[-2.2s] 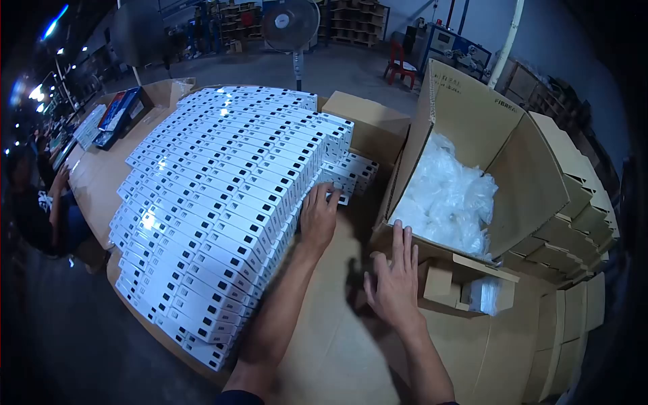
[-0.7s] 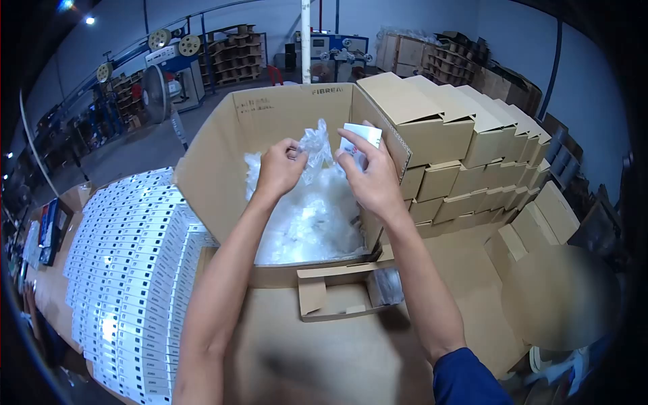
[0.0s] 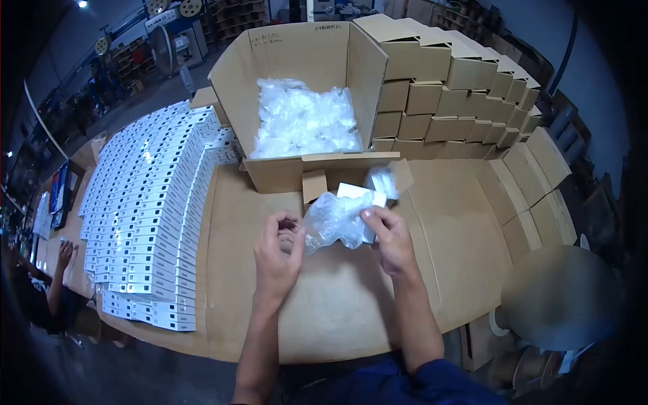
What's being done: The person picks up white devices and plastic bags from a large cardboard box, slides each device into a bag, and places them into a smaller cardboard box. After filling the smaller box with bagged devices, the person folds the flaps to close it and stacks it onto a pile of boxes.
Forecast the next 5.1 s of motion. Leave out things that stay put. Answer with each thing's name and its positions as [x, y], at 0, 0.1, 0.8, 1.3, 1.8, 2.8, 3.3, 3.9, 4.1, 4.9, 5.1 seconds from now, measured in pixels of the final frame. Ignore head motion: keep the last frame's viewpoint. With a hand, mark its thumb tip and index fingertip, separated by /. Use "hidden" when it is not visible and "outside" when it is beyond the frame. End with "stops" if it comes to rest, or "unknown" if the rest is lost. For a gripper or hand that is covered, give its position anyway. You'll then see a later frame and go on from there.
white square device with logo: [361, 206] [365, 221] [381, 250] [367, 259] [367, 251] [392, 243] [340, 260] [319, 255] [309, 249] [318, 256] [322, 262]
clear plastic bag: [334, 221] [342, 235] [348, 261] [333, 257] [339, 271] [333, 283] [328, 287] [318, 279] [311, 272] [319, 265] [322, 265]
left hand: [305, 234]/[299, 220] [314, 255]/[320, 237] [324, 244]/[328, 241] [322, 255]/[313, 239] [309, 267]/[309, 261] [334, 297]/[326, 276] [333, 292]/[325, 270] [299, 271]/[308, 257] [290, 267]/[298, 250] [288, 268]/[305, 259] [292, 264]/[304, 251]
right hand: [360, 213]/[352, 218] [365, 227]/[355, 230] [371, 284]/[372, 258] [341, 288]/[354, 277] [357, 269]/[356, 262] [397, 258]/[402, 252] [365, 268]/[350, 267] [343, 252]/[328, 227] [343, 267]/[340, 248] [351, 251]/[349, 253] [353, 253]/[351, 254]

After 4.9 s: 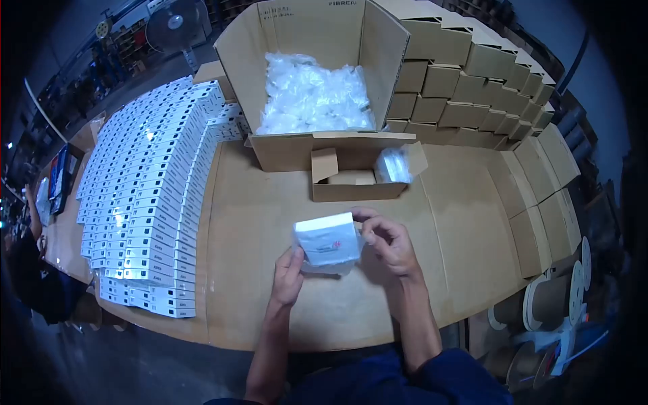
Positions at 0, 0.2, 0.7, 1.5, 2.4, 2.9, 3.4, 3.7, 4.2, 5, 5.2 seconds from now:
white square device with logo: [327, 240] [332, 247] [337, 245] [340, 257] [345, 259] [336, 255] [385, 159] [385, 158] [382, 165] stops
clear plastic bag: [328, 250] [332, 250] [334, 244] [339, 256] [343, 259] [334, 255] [383, 157] [385, 156] [382, 164] stops
left hand: [295, 252]/[313, 242] [299, 248]/[312, 234] [299, 242]/[306, 233] [321, 249]/[330, 245] [334, 269]/[333, 239] [331, 265]/[337, 248] [309, 219]/[320, 184] [309, 216]/[321, 185] [306, 215]/[320, 183] [224, 141]/[221, 121] [221, 141]/[221, 124]
right hand: [364, 237]/[361, 238] [367, 239]/[364, 239] [369, 234]/[369, 205] [352, 259]/[349, 254] [356, 267]/[353, 250] [360, 263]/[358, 254] [395, 182]/[400, 180] [389, 175]/[394, 171] [385, 178]/[386, 175] [264, 181]/[263, 165] [265, 182]/[265, 168]

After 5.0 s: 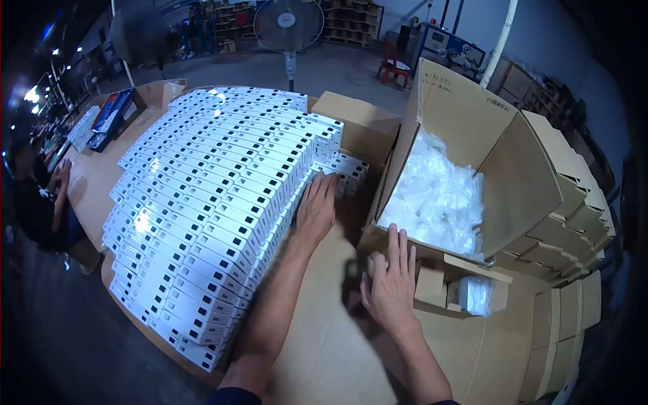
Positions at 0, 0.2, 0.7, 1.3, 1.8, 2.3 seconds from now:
white square device with logo: [328, 179] [327, 184] [359, 236] [495, 150] [500, 151] [521, 257]
clear plastic bag: hidden hidden hidden hidden [476, 122] [481, 285]
left hand: [328, 200]/[334, 176] [326, 199]/[332, 179] [345, 266]/[361, 253] [440, 127]/[443, 123] [465, 121]/[455, 118] [480, 244]/[469, 223]
right hand: [369, 277]/[377, 262] [370, 280]/[379, 267] [396, 283]/[394, 241] [484, 161]/[484, 162] [488, 137]/[489, 140] [504, 279]/[497, 280]

